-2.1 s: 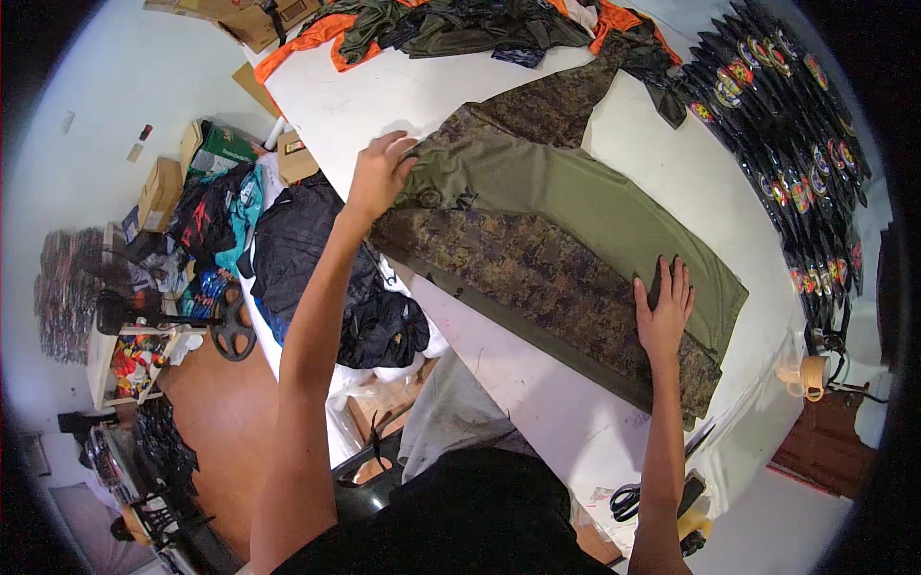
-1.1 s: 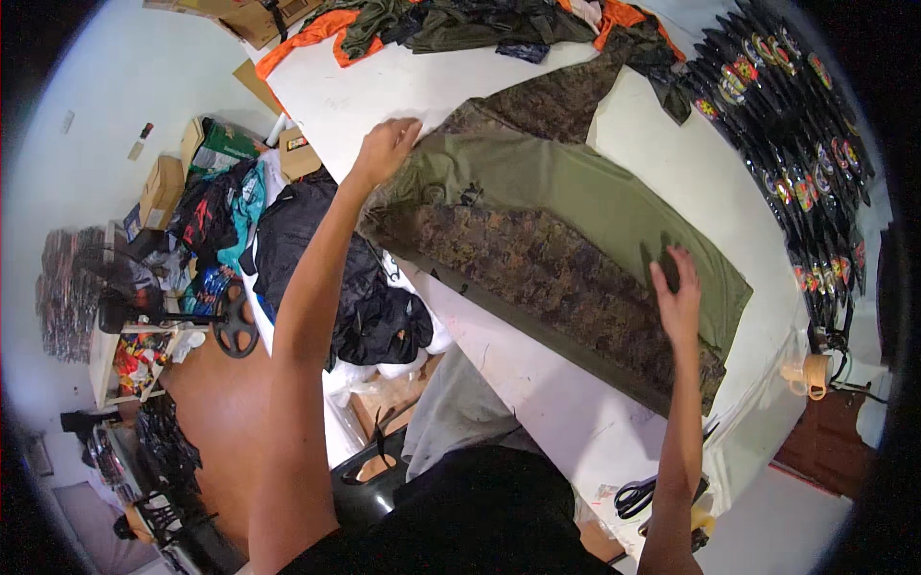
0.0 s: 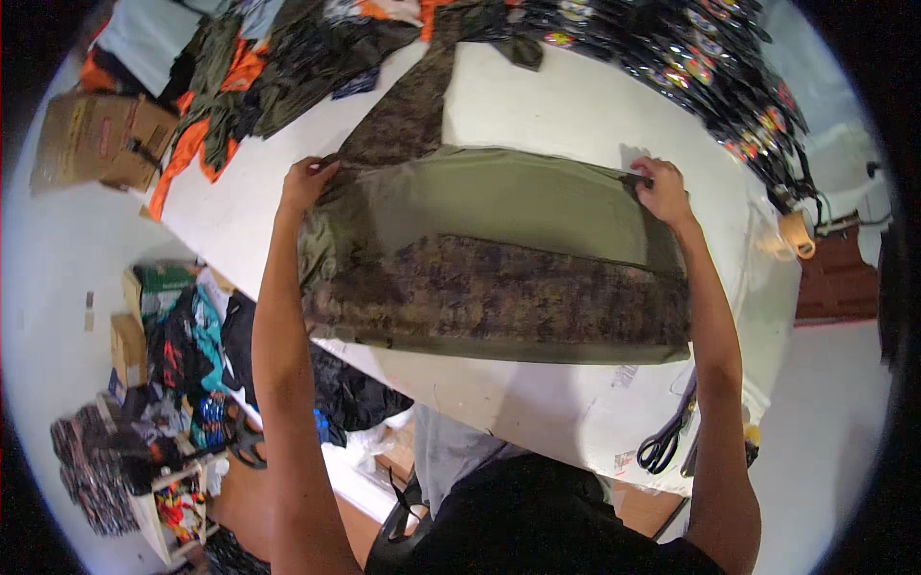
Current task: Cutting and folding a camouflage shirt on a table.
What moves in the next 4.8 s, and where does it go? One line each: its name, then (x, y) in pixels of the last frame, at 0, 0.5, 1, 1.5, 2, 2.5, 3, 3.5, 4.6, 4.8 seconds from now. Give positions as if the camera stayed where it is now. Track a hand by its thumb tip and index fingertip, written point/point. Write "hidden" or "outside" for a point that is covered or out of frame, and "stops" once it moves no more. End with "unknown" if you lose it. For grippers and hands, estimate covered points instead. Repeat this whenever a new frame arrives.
olive green shirt with camouflage sleeves: (486, 252) (509, 249) (511, 283) (506, 283) (522, 283) (527, 290) (504, 280) (506, 280) (517, 277) (514, 278)
left hand: (334, 161)/(321, 162) (301, 161)/(304, 154) (297, 202)/(303, 190) (381, 217)/(378, 190) (446, 230)/(452, 214) (452, 266)/(462, 250) (471, 279)/(472, 261) (463, 243)/(458, 239) (489, 259)/(486, 259) (492, 261)/(483, 257)
right hand: (643, 183)/(638, 166) (680, 196)/(683, 188) (691, 279)/(693, 273) (683, 299)/(682, 287) (693, 297)/(691, 286) (668, 304)/(671, 295) (635, 263)/(657, 229) (600, 230)/(603, 226) (696, 232)/(697, 234) (696, 231)/(700, 235)

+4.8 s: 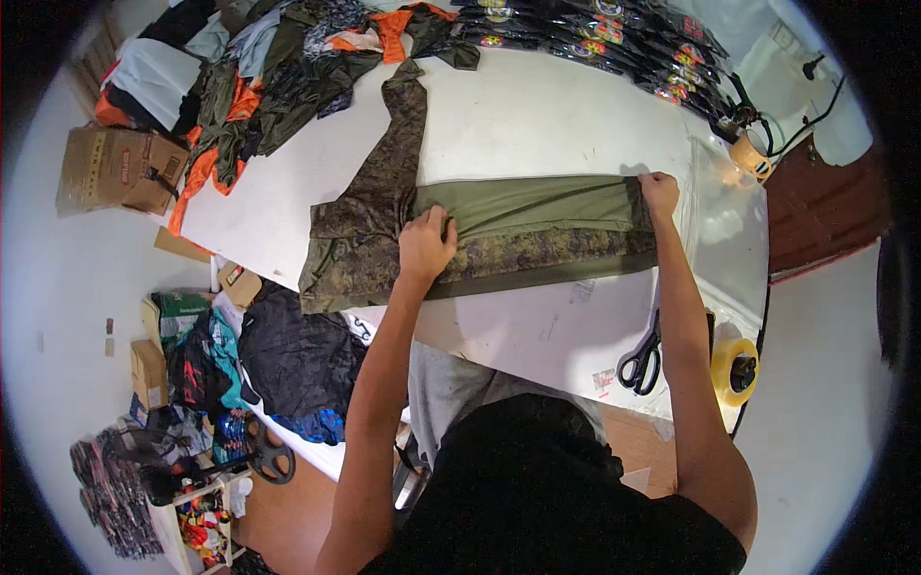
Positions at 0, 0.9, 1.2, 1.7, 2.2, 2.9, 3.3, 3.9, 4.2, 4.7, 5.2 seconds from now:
olive green shirt with camouflage sleeves: (478, 237) (444, 229) (441, 237) (455, 228) (444, 242) (447, 250) (470, 238) (461, 235) (448, 242) (458, 239) (480, 205)
left hand: (452, 220)/(444, 218) (364, 226)/(340, 211) (366, 220)/(346, 206) (365, 216)/(340, 205) (362, 222)/(334, 213) (345, 242)/(342, 228) (329, 227)/(332, 216) (339, 234)/(336, 220) (316, 250)/(323, 233) (331, 222)/(333, 202) (334, 202)/(336, 185)
right hand: (641, 174)/(648, 179) (407, 138)/(388, 127) (441, 123)/(435, 117) (516, 51)/(513, 40) (569, 132)/(560, 124) (559, 439)/(493, 434) (537, 300)/(506, 276) (520, 394)/(519, 367) (446, 245)/(451, 225) (519, 211)/(528, 178) (573, 145)/(578, 118)

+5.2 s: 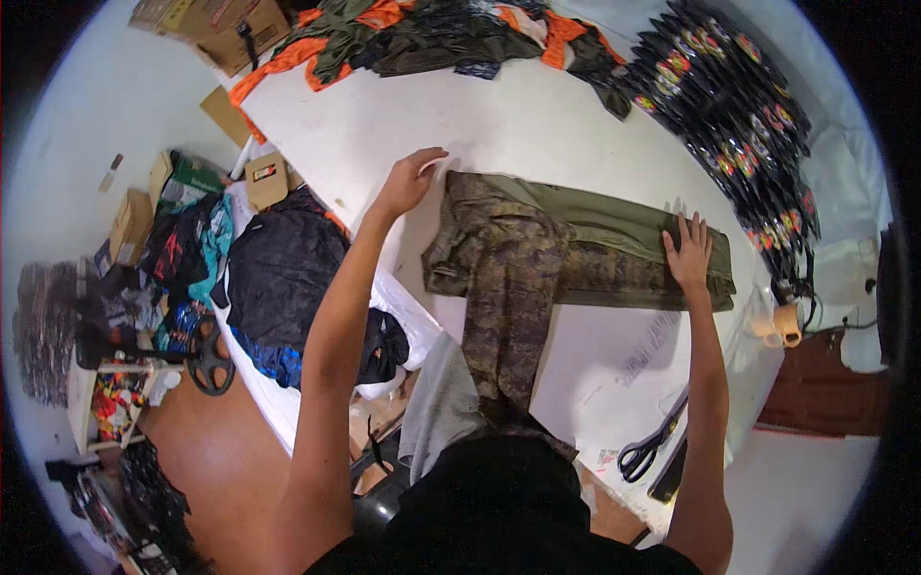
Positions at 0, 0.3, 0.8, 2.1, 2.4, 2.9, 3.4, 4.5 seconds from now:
left hand: (432, 163)/(442, 147) (441, 186)/(453, 164) (434, 203)/(426, 191) (442, 216)/(441, 195) (455, 228)/(457, 197) (425, 209)/(430, 194) (442, 241)/(425, 254) (432, 247)/(426, 240)
right hand: (665, 234)/(681, 213) (630, 229)/(645, 210) stops

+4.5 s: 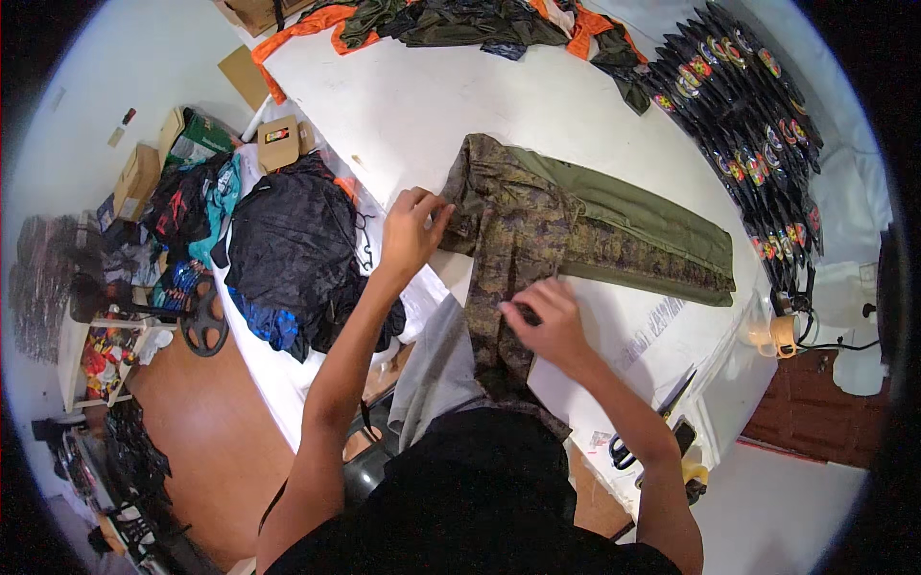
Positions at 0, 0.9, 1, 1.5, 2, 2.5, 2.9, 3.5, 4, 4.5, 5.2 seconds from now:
olive green shirt with camouflage sleeves: (576, 226) (591, 224) (588, 225) (598, 226) (605, 236) (612, 234) (613, 237) (606, 243) (601, 223) (583, 215) (595, 224)
left hand: (446, 209)/(440, 202) (496, 185)/(498, 173) (492, 185)/(494, 175) (494, 176)/(495, 167) (501, 168)/(501, 162) (489, 162)/(487, 157) (492, 157)/(483, 158) (485, 156)/(477, 152) (550, 247)/(561, 213) (498, 165)/(491, 136) (469, 136)/(460, 117)
right hand: (510, 309)/(520, 299) (486, 242)/(507, 241) (497, 248)/(513, 242) (582, 270)/(567, 252) (663, 313)/(653, 295) (721, 283)/(713, 275) (724, 248)/(721, 242) (716, 251)/(720, 254) (707, 265)/(714, 282) (707, 265)/(707, 263) (734, 270)/(735, 275)

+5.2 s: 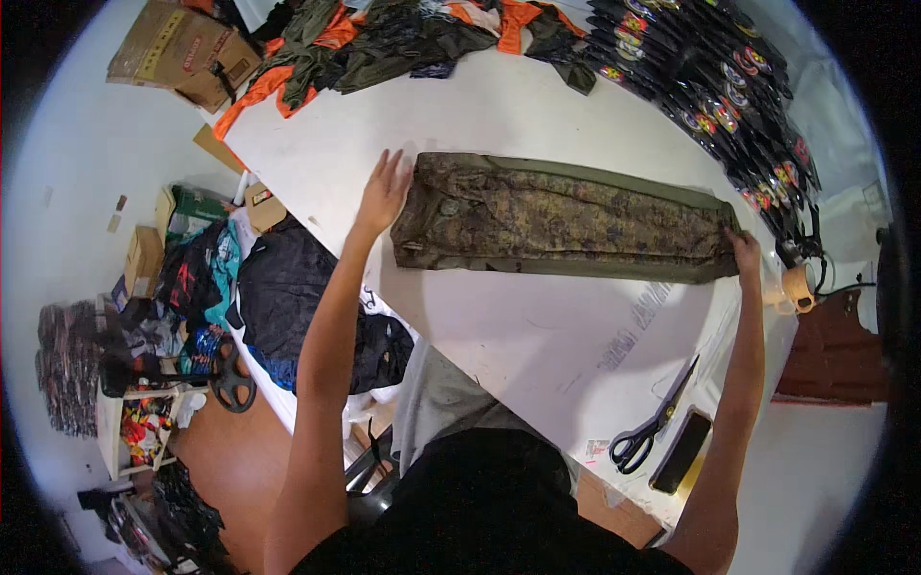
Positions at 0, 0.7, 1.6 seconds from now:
left hand: (409, 170)/(400, 152) (484, 202)/(475, 198) (493, 251)/(508, 245)
right hand: (728, 230)/(731, 234) (504, 233)/(523, 211) (585, 248)/(585, 232)

